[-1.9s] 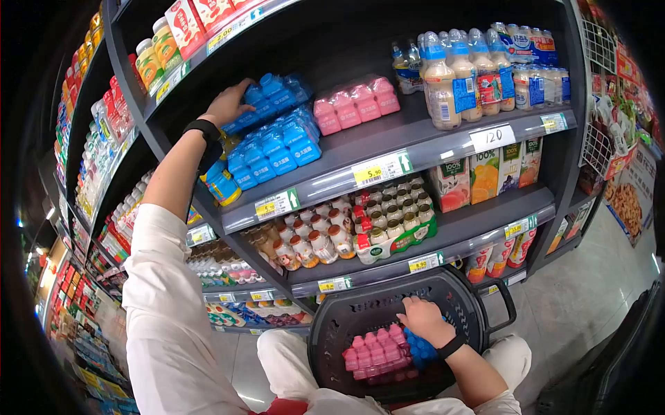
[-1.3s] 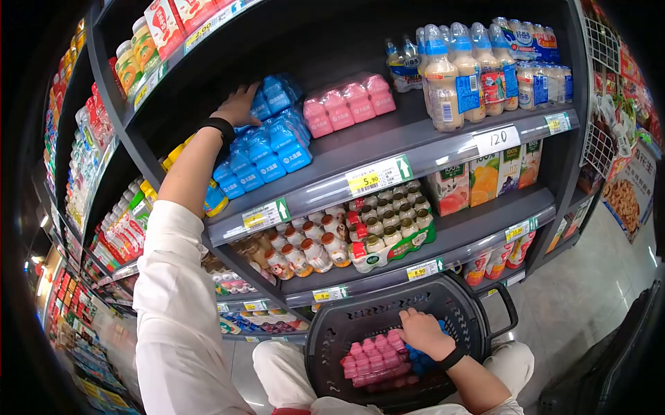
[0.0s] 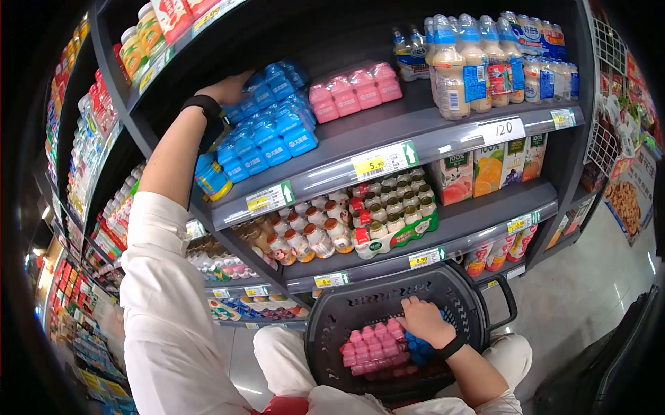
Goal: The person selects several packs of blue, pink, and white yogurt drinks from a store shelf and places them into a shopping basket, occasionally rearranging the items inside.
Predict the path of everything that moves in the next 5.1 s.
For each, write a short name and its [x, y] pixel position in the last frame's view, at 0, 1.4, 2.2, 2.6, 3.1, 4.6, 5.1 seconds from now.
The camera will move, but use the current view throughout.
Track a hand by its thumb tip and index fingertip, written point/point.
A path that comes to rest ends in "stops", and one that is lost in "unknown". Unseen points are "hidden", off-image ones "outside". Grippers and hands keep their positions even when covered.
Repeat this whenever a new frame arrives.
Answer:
blue yogurt drink multipack: [265, 88] hidden hidden [236, 145] hidden hidden hidden
blue yogurt drink multipack: hidden [443, 324] [411, 318] [337, 339] [254, 88] [258, 97] hidden
left hand: [250, 95]/[254, 70] [446, 341]/[454, 338] [398, 323]/[409, 319] [327, 333]/[328, 301] [231, 96]/[239, 62] [239, 109]/[254, 75] [340, 256]/[355, 244]
right hand: [400, 320]/[407, 307] [458, 286]/[470, 279] [433, 279]/[442, 271] [409, 292]/[408, 284] [410, 292]/[418, 279] [413, 289]/[423, 271] [423, 272]/[436, 260]

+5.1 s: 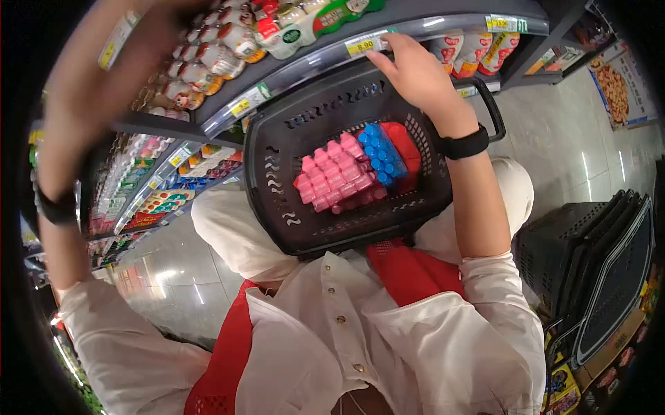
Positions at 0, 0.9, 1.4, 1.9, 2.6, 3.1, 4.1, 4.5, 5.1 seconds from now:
blue yogurt drink multipack: [381, 153] [379, 173] [400, 152] hidden hidden hidden hidden hidden hidden
blue yogurt drink multipack: hidden hidden [375, 166] [375, 166] [375, 166] [375, 166] [375, 166] [375, 158] [403, 144]
left hand: [169, 34]/outside [386, 156]/[399, 149] [378, 149]/[395, 134] unknown
right hand: [369, 56]/[387, 41] [433, 34]/[452, 30] [434, 30]/[447, 20] [436, 35]/[448, 28] [442, 33]/[456, 24] [435, 37]/[451, 27] [429, 32]/[441, 20] [424, 52]/[438, 45] [418, 54]/[434, 53]

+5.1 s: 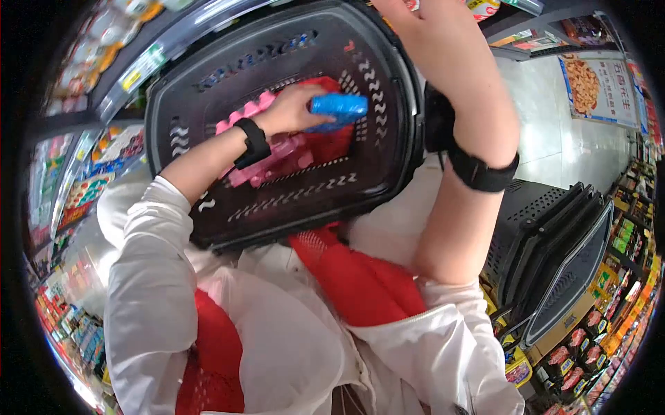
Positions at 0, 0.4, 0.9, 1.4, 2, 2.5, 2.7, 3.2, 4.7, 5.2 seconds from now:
blue yogurt drink multipack: [335, 110] [128, 188] hidden hidden hidden hidden hidden hidden hidden hidden
pink yogurt drink multipack: [268, 156] [268, 156] [268, 156] [268, 156] [268, 156] [268, 156] [268, 156] [247, 145] hidden hidden
left hand: [329, 120]/[326, 101] [152, 208]/[119, 156] [57, 173]/[55, 151] [96, 126]/[95, 110] [107, 124]/[107, 111] [110, 129]/[110, 117] [112, 128]/[112, 114] [124, 110]/[124, 98] [116, 116]/[116, 107] [118, 111]/[119, 103]
right hand: outside [159, 218]/[125, 138] unknown

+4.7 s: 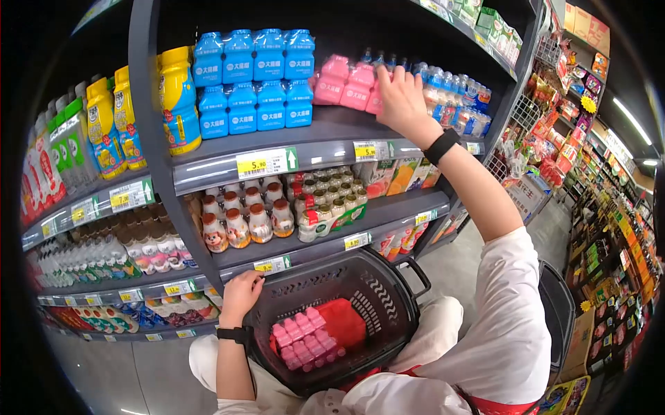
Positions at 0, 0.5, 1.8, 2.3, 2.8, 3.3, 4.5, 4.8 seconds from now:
pink yogurt drink multipack: [353, 86] [339, 95] [331, 53] stops
left hand: [262, 281]/[261, 276] [266, 279]/[266, 274] [280, 278]/[278, 271] [282, 281]/[280, 274] [279, 279]/[277, 272] [280, 279]/[278, 273] [278, 283]/[277, 278] [262, 284]/[262, 278]
right hand: [386, 107]/[381, 69] [358, 110]/[352, 81] [332, 55]/[325, 36] [314, 51]/[316, 35] [316, 53]/[326, 37] [306, 58]/[310, 46] [351, 84]/[356, 81] [357, 293]/[353, 284]

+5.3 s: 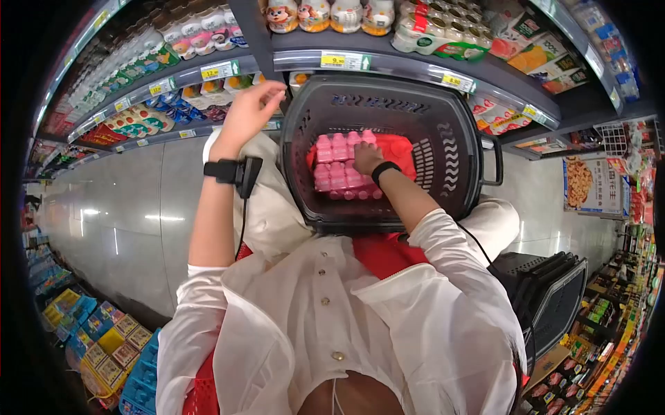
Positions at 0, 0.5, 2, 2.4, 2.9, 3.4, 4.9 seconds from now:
pink yogurt drink multipack: [344, 147] [340, 149] [437, 68] [549, 29] hidden hidden hidden
left hand: [280, 94]/[283, 87] [252, 63]/[264, 62] [367, 39]/[390, 36] [404, 95]/[436, 25] [398, 129]/[405, 120] [388, 123]/[394, 110] [364, 93]/[370, 81]
right hand: [355, 162]/[358, 149] [351, 156]/[347, 133] [472, 131]/[512, 42] unknown

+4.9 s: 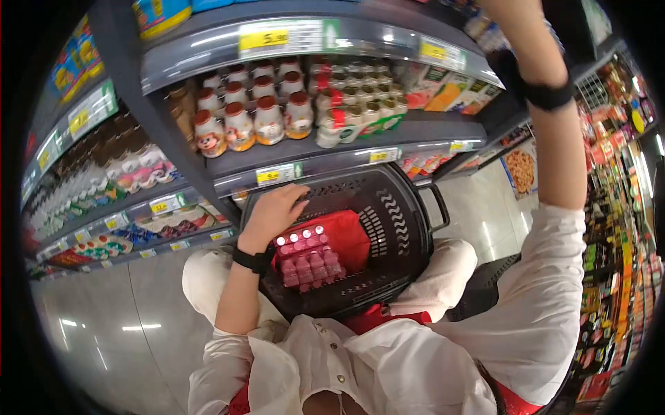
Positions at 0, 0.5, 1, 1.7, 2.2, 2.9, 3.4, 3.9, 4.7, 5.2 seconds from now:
pink yogurt drink multipack: [311, 268] [311, 268] [311, 268] [311, 268] [311, 268] [307, 268] [320, 233] outside outside outside
left hand: [305, 204]/[307, 190] [326, 207]/[330, 194] [464, 252]/[474, 193] [452, 245]/[450, 213] [338, 203]/[339, 182] [306, 198]/[306, 186] [286, 191]/[285, 179] [277, 195]/[276, 186] [298, 208]/[301, 199] [305, 211]/[309, 203]

